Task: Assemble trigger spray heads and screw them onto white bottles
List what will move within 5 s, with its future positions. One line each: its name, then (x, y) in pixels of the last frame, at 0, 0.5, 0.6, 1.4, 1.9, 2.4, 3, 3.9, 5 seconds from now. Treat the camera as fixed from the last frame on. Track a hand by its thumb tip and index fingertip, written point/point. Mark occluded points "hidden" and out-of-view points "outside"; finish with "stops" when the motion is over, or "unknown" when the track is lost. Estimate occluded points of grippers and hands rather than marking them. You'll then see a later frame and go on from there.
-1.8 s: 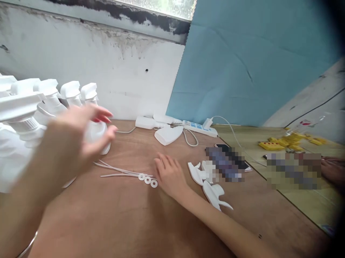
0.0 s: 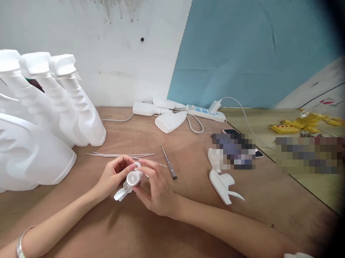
white trigger spray head: (128, 185) (130, 180) (130, 181) (129, 183) (130, 181) (130, 180) (130, 180) (131, 180) (134, 179)
white ring washer: (137, 166) (128, 173) (130, 175) (134, 177) (136, 175) stops
left hand: (135, 165)/(133, 166) (130, 166)/(125, 171) (132, 168)/(127, 172) (134, 168)/(127, 173) (136, 184)/(135, 178) (134, 180)/(137, 177) (134, 180)/(137, 178) (133, 180)/(137, 179) (135, 181)/(137, 175)
right hand: (137, 187)/(136, 172) (136, 183)/(140, 167) (137, 183)/(140, 168) (136, 184)/(135, 176) (138, 182)/(136, 179) (138, 182)/(135, 179) (139, 183)/(135, 179) (138, 181)/(137, 180) (137, 183)/(139, 174)

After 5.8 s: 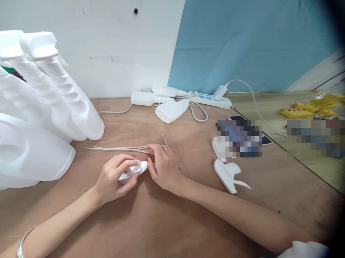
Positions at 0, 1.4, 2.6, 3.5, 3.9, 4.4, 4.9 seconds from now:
thin white dip tube: (137, 150) (173, 135) (167, 138) (166, 136) (173, 132) (195, 135) (201, 143)
left hand: (134, 171)/(139, 166) (136, 173)/(139, 170) (136, 173)/(139, 166) (136, 173)/(140, 169) (137, 173)/(143, 170) (138, 175)/(146, 170) (138, 174)/(146, 171)
right hand: (152, 160)/(147, 150) (158, 146)/(154, 153) (154, 150)/(154, 149) (150, 152)/(149, 154) (146, 160)/(143, 163) (146, 167)/(142, 170) (145, 169)/(141, 171)

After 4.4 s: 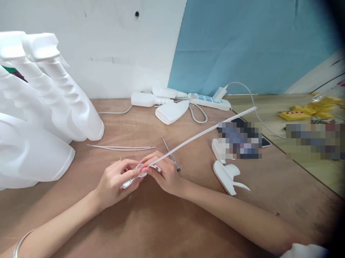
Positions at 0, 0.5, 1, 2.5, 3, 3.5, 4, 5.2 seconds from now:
white trigger spray head: (135, 176) (136, 174) (136, 176) (135, 177) (134, 172) (139, 162) (143, 171) (148, 172)
thin white dip tube: (195, 137) (201, 145) (196, 134) (182, 131) (148, 111) (183, 117) (200, 122) (220, 151)
left hand: (137, 176)/(146, 171) (137, 176)/(146, 172) (138, 177)/(143, 174) (137, 177)/(139, 164) (137, 179)/(137, 163) (136, 165)/(130, 153) (139, 175)/(138, 163) (141, 175)/(138, 169)
right hand: (146, 168)/(142, 171) (145, 170)/(141, 173) (143, 169)/(141, 172) (139, 171)/(141, 172) (135, 179)/(137, 164) (140, 166)/(145, 148) (136, 183)/(130, 158) (141, 178)/(144, 172)

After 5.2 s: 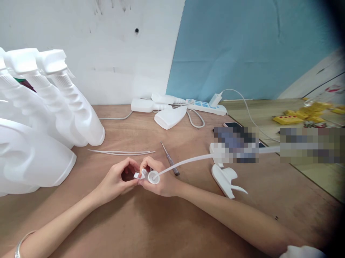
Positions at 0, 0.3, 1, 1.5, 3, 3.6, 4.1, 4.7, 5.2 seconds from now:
white trigger spray head: (148, 176) (149, 174) (150, 174) (149, 174) (117, 154) (115, 155) (113, 154) (114, 154) (117, 155)
thin white dip tube: (216, 155) (218, 150) (234, 185) (236, 177) (166, 124) (165, 122) (160, 121) (159, 121) (142, 139)
white plastic bottle: (170, 117) (170, 117) (170, 117) (170, 117) (170, 117) (169, 114) (184, 95) (281, 85) (214, 111)
left hand: (141, 179)/(138, 173) (140, 176)/(133, 173) (140, 178)/(137, 170) (140, 178)/(140, 175) (110, 148)/(117, 156) (107, 149)/(116, 157) (105, 148)/(113, 156) (105, 149)/(113, 156) (109, 150)/(115, 159)
right hand: (141, 182)/(144, 176) (141, 178)/(147, 173) (144, 178)/(149, 174) (141, 180)/(139, 173) (159, 131)/(158, 115) (165, 128)/(155, 119) (192, 97)/(194, 84) (335, 80)/(336, 70) (250, 107)/(253, 105)

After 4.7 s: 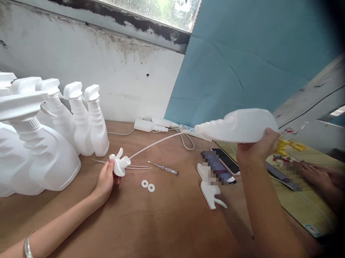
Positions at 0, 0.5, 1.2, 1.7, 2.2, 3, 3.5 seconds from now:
thin white dip tube: (159, 141) (145, 154) hidden hidden hidden hidden hidden
white plastic bottle: (241, 127) (200, 138) (161, 163) stops
left hand: (114, 159)/(118, 166) (117, 160)/(119, 169) (123, 161)/(122, 162) (129, 166)/(125, 163) (127, 164)/(123, 161) (130, 169)/(124, 162) (129, 167)/(124, 164)
right hand: (265, 130)/(266, 124) (221, 140)/(224, 138) (181, 166)/(184, 163) (181, 164)/(182, 163) stops

